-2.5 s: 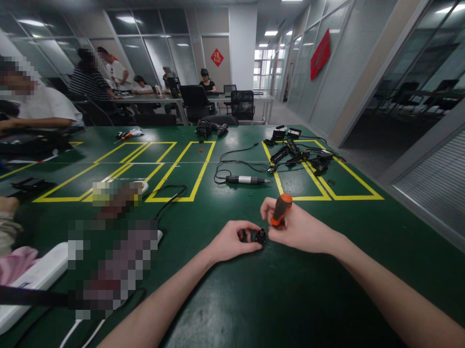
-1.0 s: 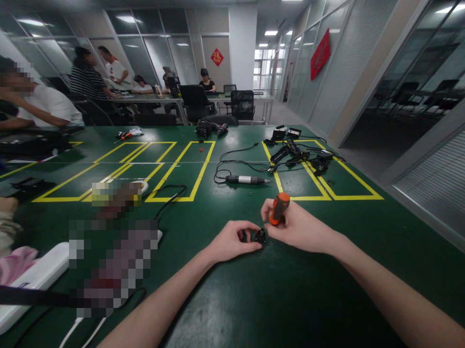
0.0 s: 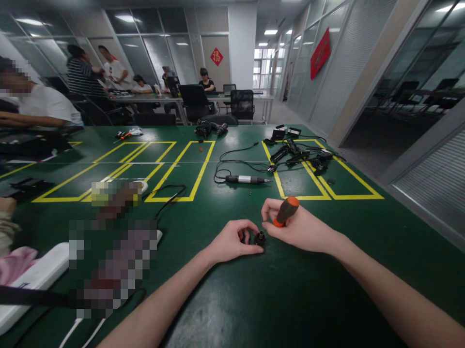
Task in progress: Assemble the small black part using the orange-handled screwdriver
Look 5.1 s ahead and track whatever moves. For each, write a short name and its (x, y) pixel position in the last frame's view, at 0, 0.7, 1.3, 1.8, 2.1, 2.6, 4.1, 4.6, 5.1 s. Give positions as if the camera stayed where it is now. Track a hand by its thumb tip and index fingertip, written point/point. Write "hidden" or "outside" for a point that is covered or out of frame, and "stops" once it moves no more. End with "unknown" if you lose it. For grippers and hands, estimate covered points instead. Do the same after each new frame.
orange-handled screwdriver: (285, 213) (274, 211) (279, 213) (285, 215) (283, 215) (279, 217) (284, 215) (278, 209) (280, 215)
left hand: (265, 253)/(259, 238) (260, 251)/(261, 237) (262, 252)/(262, 236) (256, 249)/(261, 236) (264, 256)/(257, 239) (261, 251)/(258, 241) (265, 254)/(257, 241) stops
right hand: (268, 227)/(268, 224) (271, 231)/(263, 225) (269, 229)/(266, 225) (268, 229)/(268, 224) (271, 228)/(267, 223) (270, 232)/(266, 226) (272, 230)/(266, 223) (263, 225)/(271, 226) (266, 229)/(279, 233)

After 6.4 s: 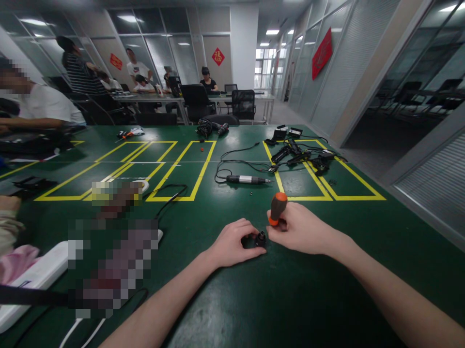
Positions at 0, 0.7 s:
orange-handled screwdriver: (276, 211) (288, 215)
right hand: (273, 232)/(281, 234) (268, 224)/(286, 230)

